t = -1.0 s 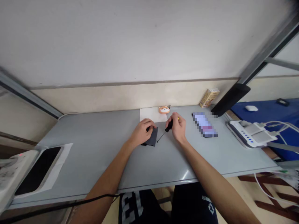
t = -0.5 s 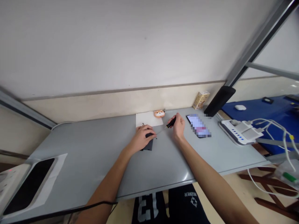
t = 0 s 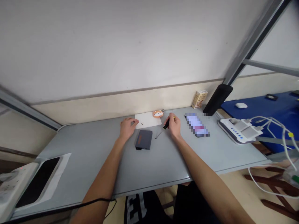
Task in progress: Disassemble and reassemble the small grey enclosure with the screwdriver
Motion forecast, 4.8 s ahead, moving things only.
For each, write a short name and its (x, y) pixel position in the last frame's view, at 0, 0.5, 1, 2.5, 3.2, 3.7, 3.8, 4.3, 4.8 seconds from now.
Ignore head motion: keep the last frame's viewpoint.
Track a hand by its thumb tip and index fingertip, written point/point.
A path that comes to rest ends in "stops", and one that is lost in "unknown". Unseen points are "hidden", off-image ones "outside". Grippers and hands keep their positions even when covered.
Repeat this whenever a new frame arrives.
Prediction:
black screwdriver with yellow cap: (166, 125) (168, 124) (168, 122) (174, 118) (168, 127) (156, 130) (157, 130) (168, 124) (160, 126)
grey enclosure cover: (144, 139) (144, 139) (144, 139) (144, 143) (154, 136) (152, 136) (155, 135) (164, 131) (162, 133)
left hand: (138, 122)/(138, 123) (136, 123)/(140, 122) (152, 133)/(153, 132) (149, 136)/(148, 133) (152, 144)/(152, 133) (151, 146)/(153, 129) (150, 145)/(153, 129) (148, 144)/(151, 129) (155, 142)/(156, 134)
right hand: (171, 113)/(167, 120) (173, 111)/(169, 119) (174, 111)/(170, 117) (181, 108)/(177, 115) (172, 114)/(170, 122) (158, 123)/(157, 128) (160, 121)/(159, 127) (174, 113)/(170, 121) (163, 118)/(163, 123)

